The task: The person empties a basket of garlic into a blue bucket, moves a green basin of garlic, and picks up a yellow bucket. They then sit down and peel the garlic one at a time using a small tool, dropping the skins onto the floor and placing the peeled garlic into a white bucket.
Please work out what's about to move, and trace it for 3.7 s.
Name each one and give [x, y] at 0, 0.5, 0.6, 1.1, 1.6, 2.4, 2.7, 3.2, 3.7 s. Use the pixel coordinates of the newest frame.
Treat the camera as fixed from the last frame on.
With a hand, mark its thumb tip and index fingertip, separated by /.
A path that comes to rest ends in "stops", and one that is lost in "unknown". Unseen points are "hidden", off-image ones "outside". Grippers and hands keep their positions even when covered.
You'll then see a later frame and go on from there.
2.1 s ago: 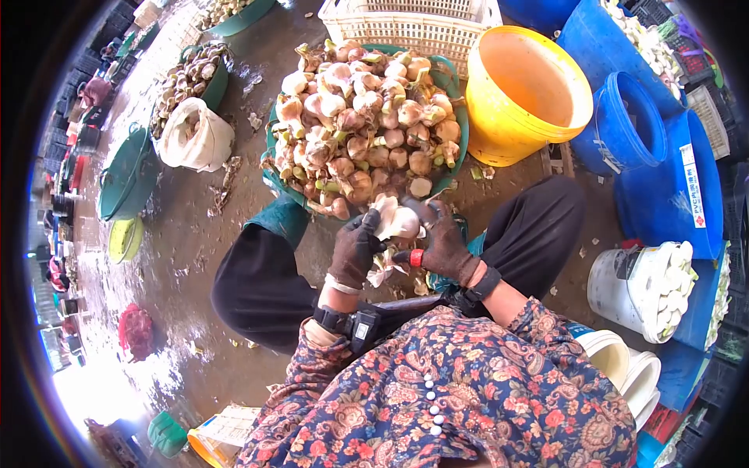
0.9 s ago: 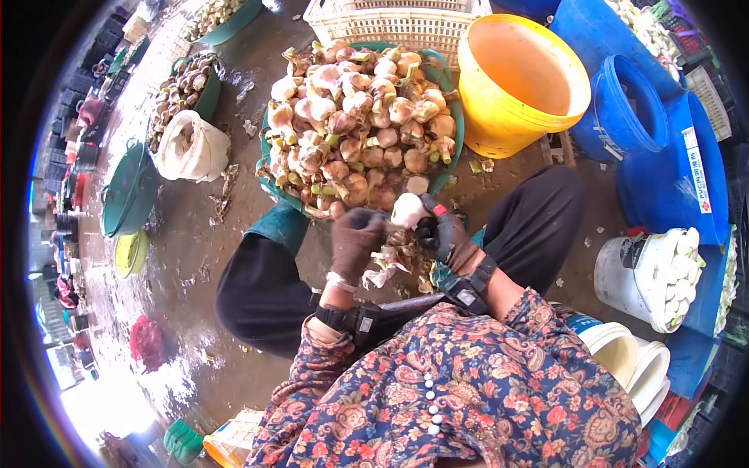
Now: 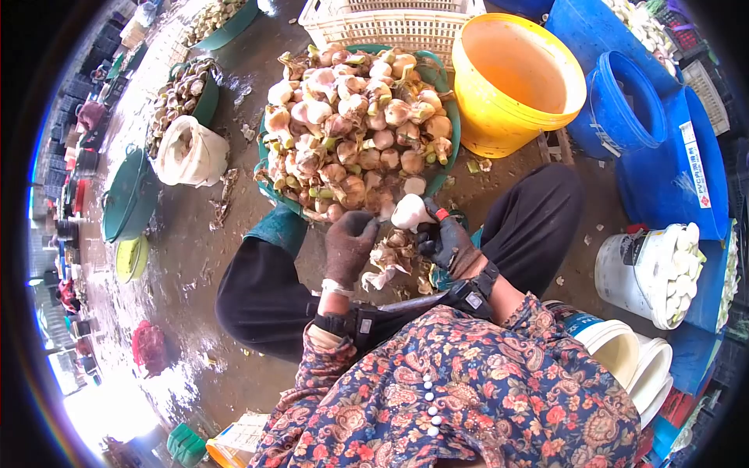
small peeling knife: hidden hidden hidden [428, 215] [427, 211] [425, 203] [431, 196] [441, 185] [451, 174]
garlic bulb: [408, 212] [507, 101] [526, 80] hidden hidden hidden hidden hidden hidden
garlic bulb with green stem: hidden hidden hidden [411, 214] [406, 208] [405, 211] [426, 200] [483, 87] [511, 85]
left hand: [376, 221]/[370, 224] [430, 190]/[406, 174] [423, 190]/[396, 176] [420, 232]/[408, 198] [418, 229]/[393, 191] [378, 219]/[384, 216] [398, 285]/[397, 276] [410, 199]/[394, 180] [426, 184]/[414, 158]
right hand: [432, 200]/[416, 214] [481, 154]/[458, 167] [457, 169]/[443, 188] [421, 195]/[421, 209] [428, 189]/[407, 213] [422, 196]/[419, 197] [448, 178]/[433, 182] [537, 135]/[510, 131] [442, 164]/[445, 181]

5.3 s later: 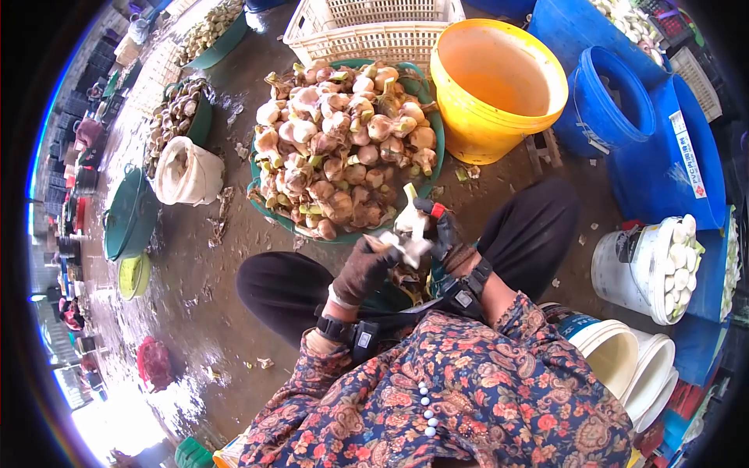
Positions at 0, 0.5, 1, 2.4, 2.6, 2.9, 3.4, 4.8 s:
small peeling knife: hidden [418, 215] hidden hidden hidden hidden hidden [401, 217]
garlic bulb: [411, 219] [407, 231] [410, 229] [411, 236] [426, 221] [425, 250] [409, 232] hidden
left hand: [403, 258]/[406, 250] [405, 231]/[403, 218] [397, 238]/[394, 238] [401, 264]/[396, 258] [403, 283]/[399, 277] [406, 254]/[404, 240] [386, 289]/[388, 287] [376, 229]/[340, 181]
right hand: [427, 205]/[418, 202] [416, 216]/[405, 219] [421, 207]/[404, 214] [419, 214]/[413, 217] [445, 197]/[425, 195] [412, 256]/[409, 230] [426, 225]/[402, 236] [395, 197]/[386, 224]

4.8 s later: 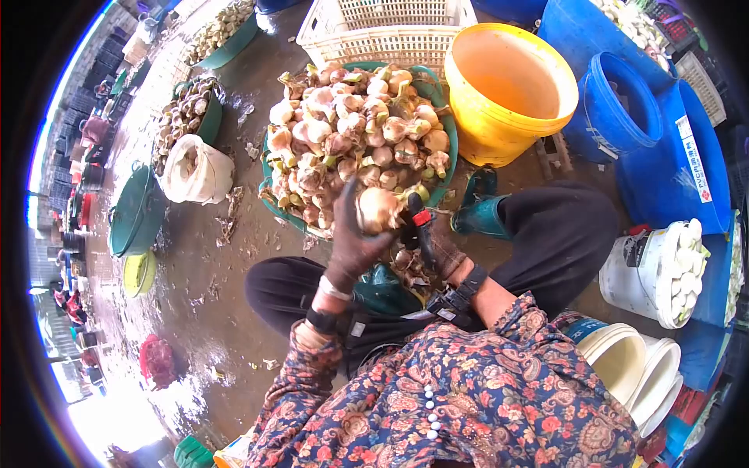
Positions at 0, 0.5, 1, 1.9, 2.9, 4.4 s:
small peeling knife: [418, 218] [425, 222] [418, 231] [405, 246] hidden hidden
large garlic bulb with green stem: [378, 209] [390, 222] [417, 222] [400, 260] [430, 222] [428, 238]
left hand: [393, 229]/[357, 180] [405, 242]/[389, 212] [413, 238]/[372, 194] [389, 248]/[394, 248] [349, 252]/[359, 259] [418, 258]/[413, 257]
right hand: [412, 197]/[402, 224] [418, 211]/[418, 224] [434, 194]/[416, 207] [399, 247]/[397, 241] [446, 199]/[430, 203] [433, 206]/[421, 213]

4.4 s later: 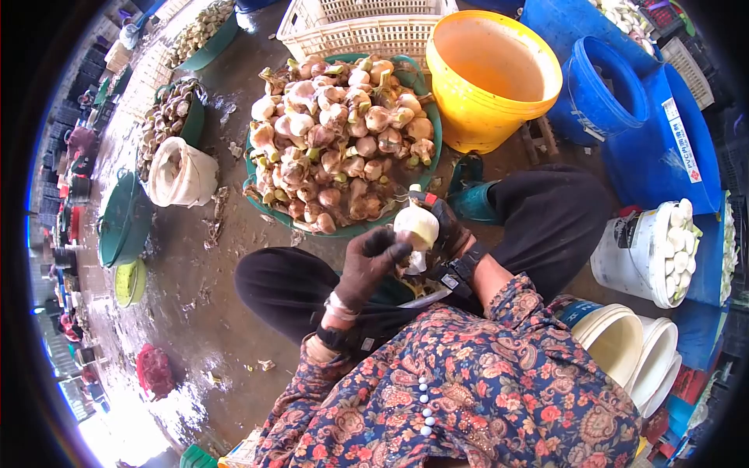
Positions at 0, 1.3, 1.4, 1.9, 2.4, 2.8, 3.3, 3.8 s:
large garlic bulb with green stem: [415, 226] [409, 213] [409, 211] [482, 81] hidden hidden hidden hidden
small garlic bulb: hidden hidden hidden [341, 224] [381, 234] [380, 211] [384, 234] [368, 225]
left hand: [406, 245]/[402, 244] [390, 249]/[372, 240] [360, 235]/[337, 227] [349, 233]/[337, 223] [391, 243]/[376, 224] [383, 231]/[376, 213] [379, 235]/[376, 225] [361, 237]/[365, 222]
right hand: [419, 192]/[407, 201] [427, 188]/[406, 194] [435, 179]/[416, 186] [393, 201]/[386, 236] [384, 213]/[383, 223] [398, 201]/[384, 227] [387, 228]/[384, 225] [389, 239]/[373, 217]

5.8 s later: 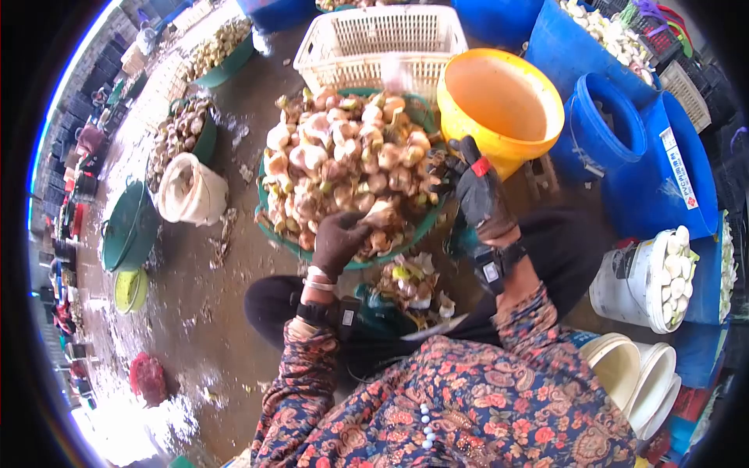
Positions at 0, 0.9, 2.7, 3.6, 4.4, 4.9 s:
small peeling knife: hidden [421, 254] hidden [445, 275] hidden hidden
garlic bulb: [382, 214] [401, 264] [387, 241] [416, 257] [413, 264] [415, 257]
left hand: [370, 226]/[367, 220] [409, 282]/[402, 254] [385, 257]/[375, 235] [417, 276]/[411, 251] [404, 280]/[406, 263] [393, 277]/[395, 269]
right hand: [457, 158]/[438, 150] [406, 255]/[405, 259] [403, 235]/[400, 248] [430, 242]/[413, 261] [429, 284]/[418, 253] [429, 247]/[427, 248]

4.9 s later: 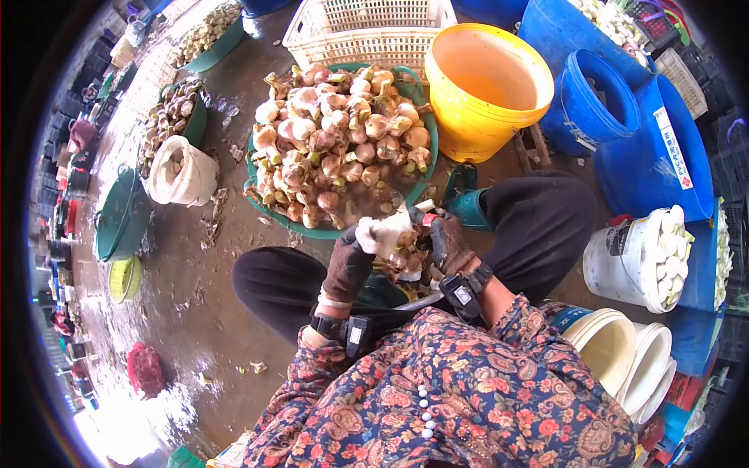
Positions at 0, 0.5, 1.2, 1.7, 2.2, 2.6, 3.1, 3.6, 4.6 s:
small white bucket with garlic scraps: [183, 172] [183, 172] [183, 172] [184, 170] [214, 192] [218, 201] stops
garlic bulb: [404, 226] [412, 213] [302, 127] stops
garlic bulb: hidden hidden hidden hidden hidden hidden [394, 231] [380, 239] [394, 226]
left hand: [379, 241]/[381, 233] [371, 253]/[370, 235] [195, 190]/[174, 187] [186, 182]/[182, 181] [230, 184]/[222, 179] [370, 196]/[360, 181] [389, 222]/[383, 203] [390, 249]/[379, 225] [381, 236]/[381, 223]
right hand: [416, 211]/[415, 213] [420, 217]/[413, 208] [454, 181]/[435, 194] [439, 202]/[426, 211] [470, 200]/[453, 209] [684, 240]/[682, 223] [395, 197]/[383, 212] [385, 227]/[393, 223] [399, 231]/[391, 215]

